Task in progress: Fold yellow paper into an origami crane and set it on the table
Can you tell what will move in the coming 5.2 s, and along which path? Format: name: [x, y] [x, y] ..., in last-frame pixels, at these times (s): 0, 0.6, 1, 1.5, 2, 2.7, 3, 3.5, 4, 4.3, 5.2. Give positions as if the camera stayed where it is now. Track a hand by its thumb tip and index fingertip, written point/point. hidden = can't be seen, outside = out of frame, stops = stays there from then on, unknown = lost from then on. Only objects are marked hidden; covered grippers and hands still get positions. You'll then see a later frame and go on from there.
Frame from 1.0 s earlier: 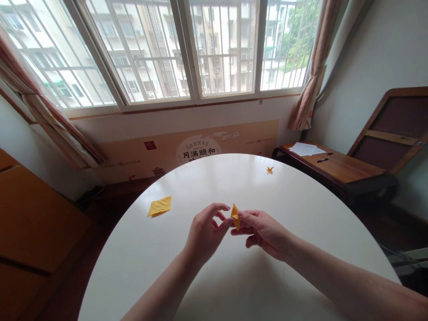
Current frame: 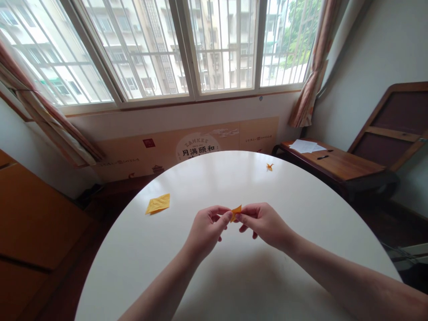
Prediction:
small yellow partly folded origami paper: [235, 213] [234, 215] [237, 219] [236, 220] [235, 218] [236, 218] [234, 220] stops
left hand: [233, 213]/[234, 217] [236, 215]/[236, 220] [237, 217]/[237, 223] [235, 216]/[236, 224] [235, 218]/[237, 226] [234, 219]/[235, 223] [232, 224]/[234, 226] [234, 226]/[236, 229] [231, 227]/[234, 230] [230, 228]/[231, 231] [230, 228]/[230, 229]
right hand: [235, 217]/[230, 220] [234, 214]/[231, 224] [236, 222]/[235, 229] [240, 223]/[235, 227] [239, 221]/[232, 223] [237, 221]/[235, 224] [236, 224]/[234, 227] [240, 226]/[239, 229] stops

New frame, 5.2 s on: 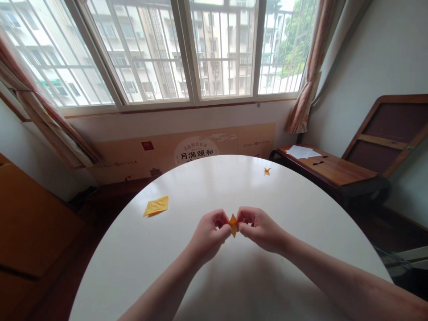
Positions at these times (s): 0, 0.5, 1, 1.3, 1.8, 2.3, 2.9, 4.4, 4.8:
small yellow partly folded origami paper: [233, 225] [232, 212] [230, 216] [230, 214] [230, 215] [229, 215] [230, 213] [238, 217] [236, 218]
left hand: [228, 230]/[229, 231] [231, 218]/[226, 217] [227, 213]/[219, 216] [224, 216]/[228, 217] [227, 218]/[229, 221] [225, 219]/[233, 221] [229, 225]/[233, 224] [231, 227]/[235, 233] [231, 225]/[236, 228]
right hand: [240, 228]/[239, 231] [234, 221]/[234, 227] [232, 223]/[231, 231] [233, 222]/[234, 229] [235, 223]/[234, 228] [232, 222]/[234, 232] [231, 222]/[231, 233] [235, 221]/[236, 234] [237, 220]/[236, 233]

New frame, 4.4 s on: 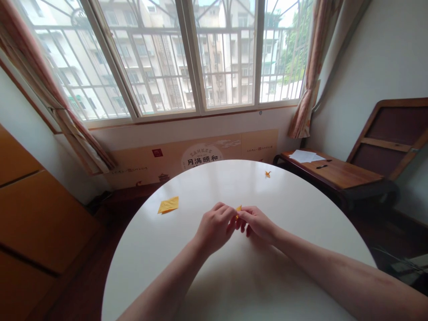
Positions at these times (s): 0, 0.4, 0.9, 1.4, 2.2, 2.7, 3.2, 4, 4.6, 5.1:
left hand: [233, 218]/[236, 223] [233, 216]/[237, 219] [232, 217]/[233, 223] [233, 217]/[236, 217] [234, 215]/[233, 217] [230, 213]/[226, 215] [234, 212]/[228, 215] [234, 211]/[228, 212] [234, 209]/[231, 207] [238, 215]/[238, 206]

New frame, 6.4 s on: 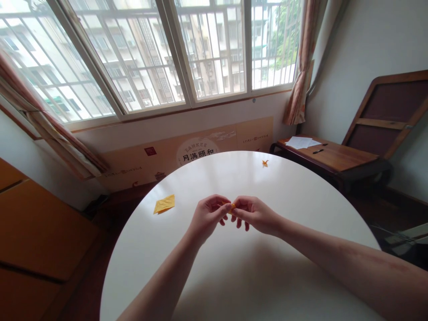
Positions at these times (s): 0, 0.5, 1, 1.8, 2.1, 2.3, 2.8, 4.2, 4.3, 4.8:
left hand: [234, 205]/[230, 207] [234, 206]/[233, 204] [231, 207]/[231, 201] [228, 208]/[232, 209] [230, 204]/[231, 207] [230, 202]/[230, 209] [231, 200]/[232, 196] [232, 203]/[233, 203] [233, 203]/[233, 203] [233, 203]/[233, 208]
right hand: [230, 211]/[233, 215] [233, 205]/[235, 211] [233, 207]/[231, 207] [234, 208]/[234, 210] [235, 203]/[235, 208] [234, 204]/[234, 207] [234, 198]/[236, 206] [230, 208]/[231, 216] stops

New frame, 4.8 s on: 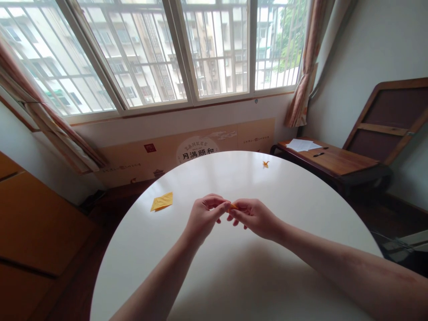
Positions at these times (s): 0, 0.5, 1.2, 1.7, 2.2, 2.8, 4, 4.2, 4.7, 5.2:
small yellow partly folded origami paper: [233, 207] [231, 209] [234, 214] [231, 214] [232, 208] [231, 210] [233, 218] [232, 221] [232, 219] [232, 215]

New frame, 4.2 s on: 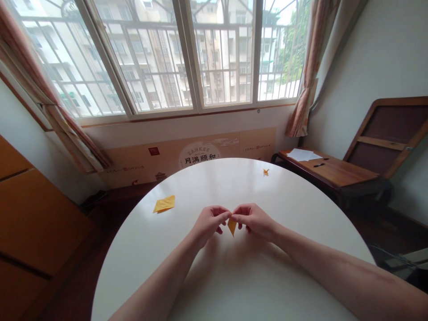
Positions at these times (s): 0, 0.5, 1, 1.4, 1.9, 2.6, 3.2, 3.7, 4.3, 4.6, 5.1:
small yellow partly folded origami paper: [232, 225] [232, 223] [232, 219] [231, 216] [231, 212] [231, 209] [233, 208] [232, 209] [232, 210] [232, 210] [229, 212]
left hand: [233, 214]/[232, 219] [233, 214]/[233, 218] [233, 213]/[232, 218] [230, 212]/[230, 217] [229, 211]/[229, 218] [231, 212]/[230, 221] [219, 204]/[219, 216] stops
right hand: [230, 217]/[232, 222] [231, 216]/[232, 220] [231, 214]/[231, 218] [231, 215]/[232, 219] [230, 215]/[231, 221] [230, 217]/[230, 219] [236, 216]/[233, 215] stops

